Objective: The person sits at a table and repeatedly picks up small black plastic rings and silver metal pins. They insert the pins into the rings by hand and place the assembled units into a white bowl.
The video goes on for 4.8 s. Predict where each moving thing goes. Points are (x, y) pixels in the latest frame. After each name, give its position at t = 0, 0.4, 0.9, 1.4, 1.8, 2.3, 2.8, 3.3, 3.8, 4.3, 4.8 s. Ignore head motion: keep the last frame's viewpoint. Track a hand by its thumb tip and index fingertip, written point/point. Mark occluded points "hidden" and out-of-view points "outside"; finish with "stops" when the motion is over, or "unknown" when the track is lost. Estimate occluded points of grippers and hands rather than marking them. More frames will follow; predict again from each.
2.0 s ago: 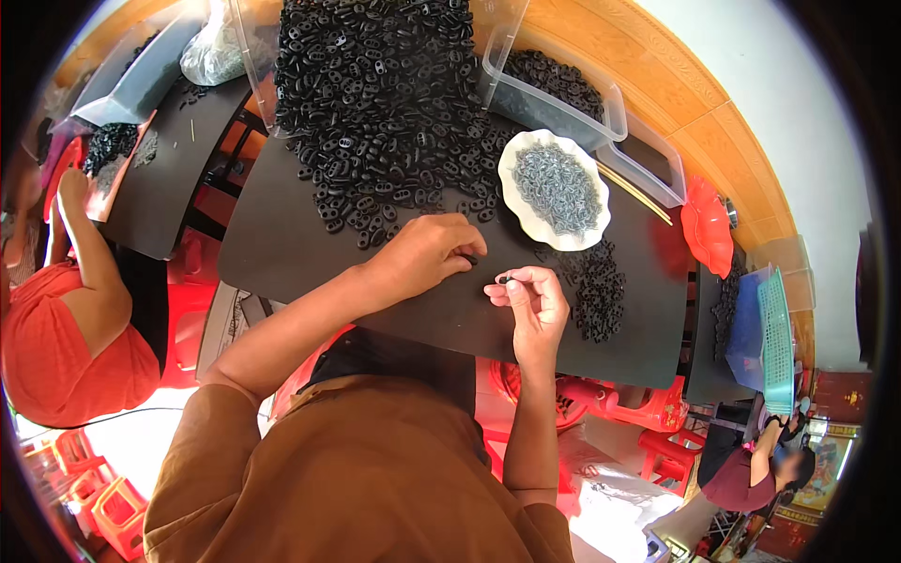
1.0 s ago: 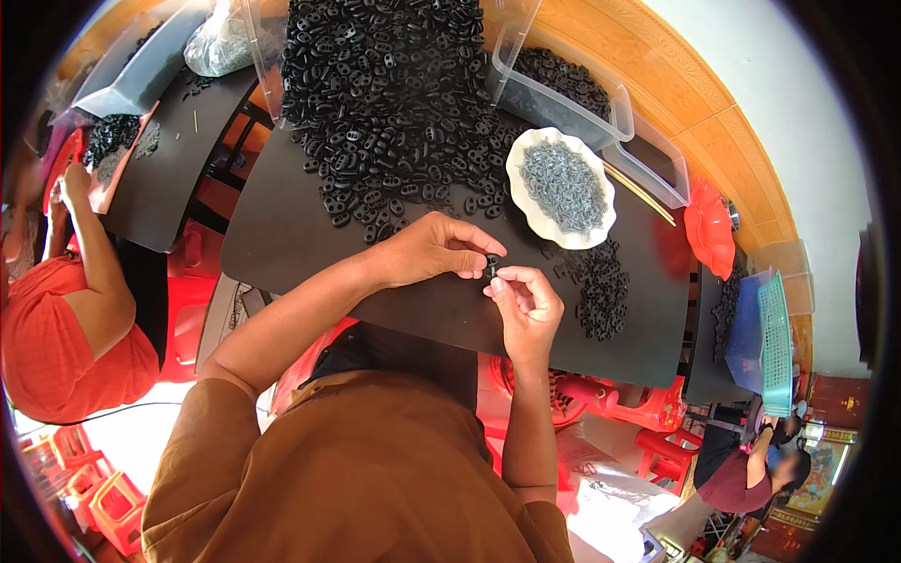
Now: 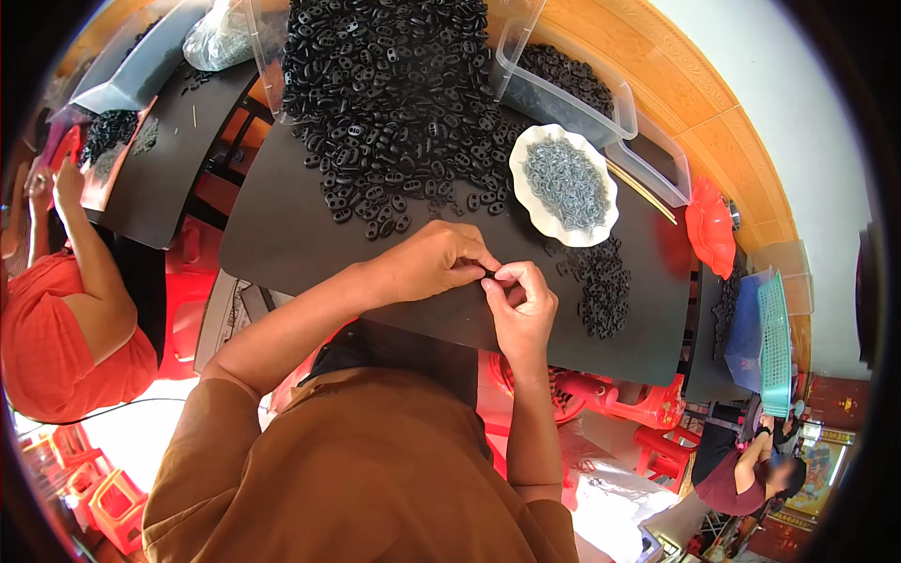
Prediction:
small black plastic insert: (491, 276) (491, 276) (491, 277) (488, 284) (488, 284) (510, 270) hidden hidden hidden hidden hidden
black oval plastic ring: (489, 273) (488, 273) (489, 276) (487, 282) (487, 284) (510, 270) hidden hidden hidden hidden hidden
left hand: (478, 275)/(496, 266) (480, 277)/(485, 267) (482, 279)/(490, 272) (481, 283)/(484, 276) (478, 283)/(485, 278) (485, 260)/(495, 249) (477, 269)/(489, 262) (484, 214)/(491, 203) (508, 219)/(520, 208) (552, 210)/(555, 208) (557, 201)/(555, 200)
right hand: (488, 281)/(499, 276) (492, 283)/(501, 278) (491, 284)/(499, 277) (492, 286)/(498, 287) (491, 287)/(497, 287) (510, 277)/(516, 271) (621, 120)/(627, 113) (575, 271)/(581, 264) (545, 265)/(556, 249) (545, 267)/(551, 261) (557, 268)/(560, 266)

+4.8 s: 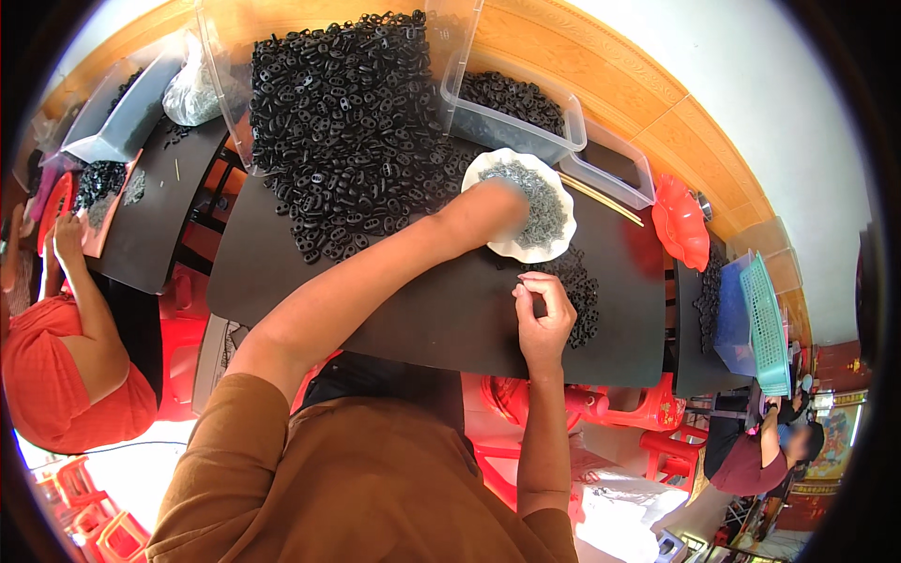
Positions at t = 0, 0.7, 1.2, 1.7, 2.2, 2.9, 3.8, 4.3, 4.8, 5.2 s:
small black plastic insert: (520, 281) (500, 285) (483, 288) (486, 287) (482, 289) (481, 289) (473, 296) (458, 305) (459, 297) (455, 294)
small silver metal pin: hidden (488, 268) (478, 286) (477, 288) (477, 289) (478, 287) hidden hidden hidden hidden
left hand: (515, 222)/(513, 221) (483, 267)/(484, 269) (470, 289)/(474, 285) (469, 288)/(472, 287) (469, 290)/(473, 287) (471, 289)/(472, 285) (463, 298)/(472, 288) (445, 272)/(451, 260) (432, 245)/(440, 234) (445, 284)/(449, 276)
right hand: (520, 286)/(523, 284) (510, 281)/(510, 277) (492, 289)/(492, 284) (485, 296)/(490, 291) (482, 292)/(486, 280) (481, 293)/(484, 283) (470, 301)/(473, 296) (464, 309)/(470, 304) (467, 298)/(472, 296) (460, 299)/(466, 296)

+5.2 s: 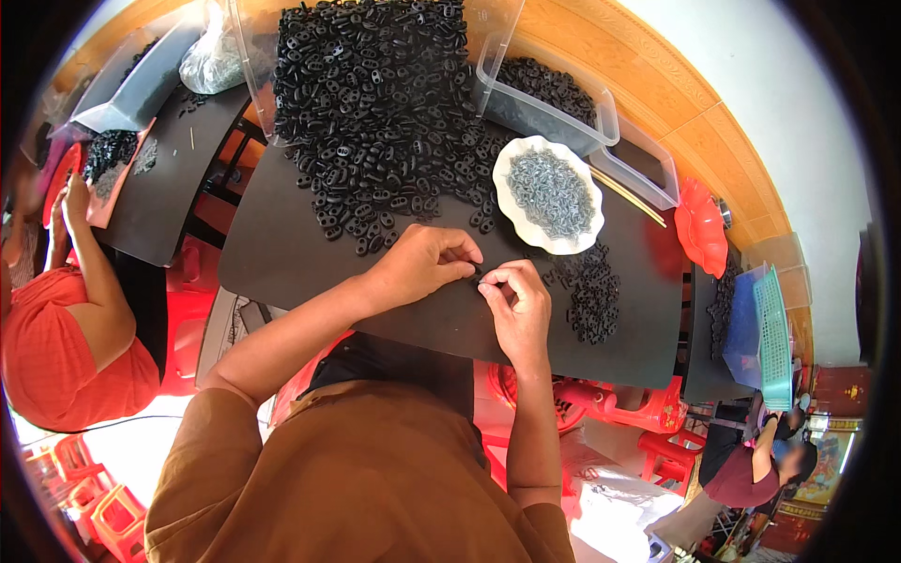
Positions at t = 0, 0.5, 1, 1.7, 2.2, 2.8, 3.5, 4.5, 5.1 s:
small black plastic insert: (479, 280) (492, 281) (490, 281) (487, 279) (486, 283) (490, 281) (496, 286) (480, 281) (477, 283)
black oval plastic ring: (477, 269) (485, 275) (484, 278) (483, 277) (479, 282) (487, 280) (493, 286) (480, 281) (477, 283)
right hand: (484, 285)/(490, 282) (482, 284)/(492, 280) (481, 286)/(492, 283) (484, 284)/(493, 276) (484, 288)/(491, 280) (492, 289)/(501, 285) (493, 289)/(514, 297) (486, 285)/(489, 276) (484, 287)/(485, 282)

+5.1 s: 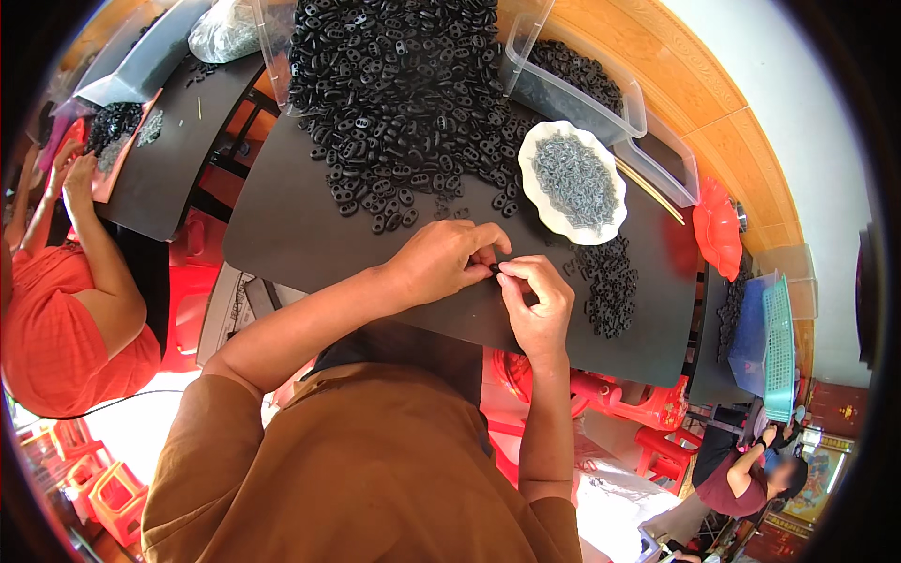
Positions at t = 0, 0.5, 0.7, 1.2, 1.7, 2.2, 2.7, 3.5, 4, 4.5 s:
black oval plastic ring: (496, 269) (495, 276) (493, 280) (490, 277) (601, 111) hidden hidden hidden hidden hidden
left hand: (484, 269)/(501, 248) (485, 278)/(492, 268) (483, 279)/(486, 270) (481, 279)/(483, 271) (486, 277)/(490, 269) (528, 237)/(533, 229) (562, 209)/(565, 207) (563, 202)/(573, 198) (501, 255)/(511, 251) (499, 248)/(508, 245)
right hand: (503, 273)/(504, 268) (501, 280)/(504, 276) (500, 281)/(503, 278) (496, 281)/(499, 277) (609, 129)/(607, 123) (581, 260)/(586, 259) (570, 260)/(581, 250) (566, 267)/(580, 253) (570, 262)/(574, 251) (559, 260)/(555, 253)

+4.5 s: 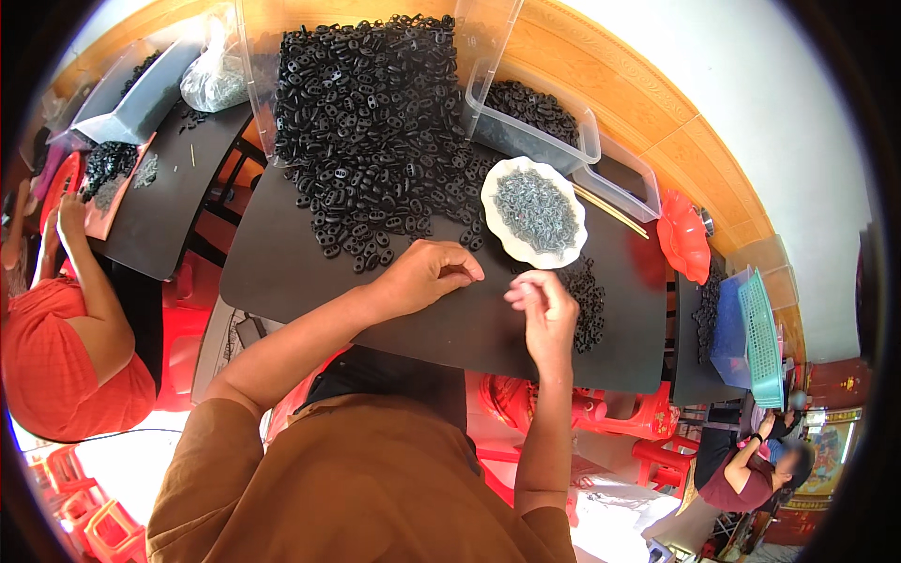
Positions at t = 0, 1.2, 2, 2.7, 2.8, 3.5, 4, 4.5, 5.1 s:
small black plastic insert: (512, 287) (483, 290) (485, 295) (486, 293) (486, 293) (483, 295) (491, 288) (467, 304) (465, 299)
left hand: (469, 279)/(477, 275) (474, 289)/(477, 284) (477, 288)/(476, 284) (479, 292)/(484, 287) (477, 292)/(483, 285) (478, 295)/(481, 289) (468, 271)/(475, 265) (458, 306)/(462, 298) (457, 244)/(464, 236)
right hand: (525, 285)/(521, 280) (486, 296)/(488, 290) (486, 298)/(491, 296) (488, 296)/(492, 296) (488, 296)/(492, 296) (482, 299)/(489, 300) (492, 293)/(492, 286) (470, 306)/(474, 303) (472, 305)/(475, 305)

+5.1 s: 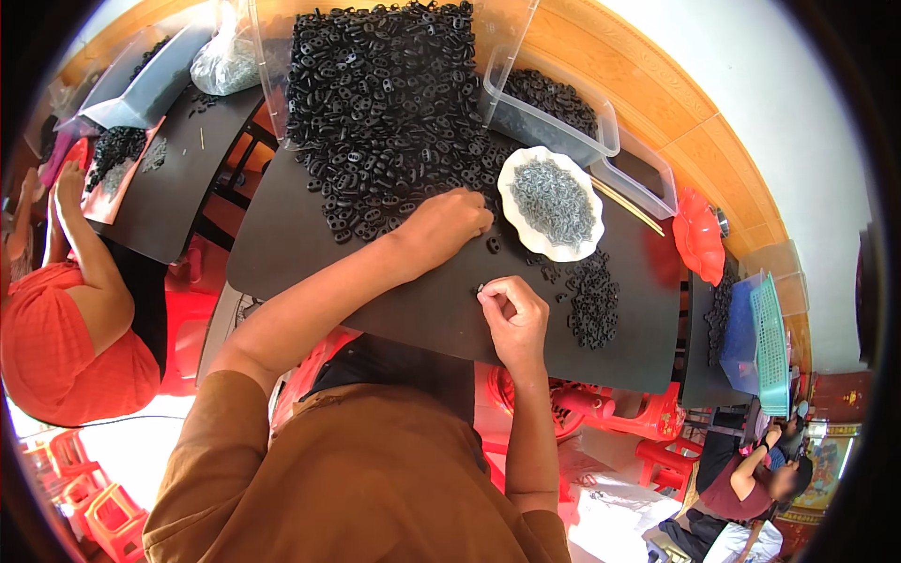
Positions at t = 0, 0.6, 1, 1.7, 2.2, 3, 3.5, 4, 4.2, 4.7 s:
black oval plastic ring: hidden (485, 266) (489, 261) (490, 269) (485, 265) (487, 278) (488, 282) (486, 287) (484, 289) (480, 294)
left hand: (472, 234)/(480, 225) (480, 258)/(489, 256) (484, 255)/(491, 255) (481, 275)/(490, 264) (476, 267)/(485, 260) (480, 275)/(487, 269) (477, 279)/(487, 275) (477, 284)/(481, 280) (474, 286)/(477, 282) (471, 291)/(473, 288)

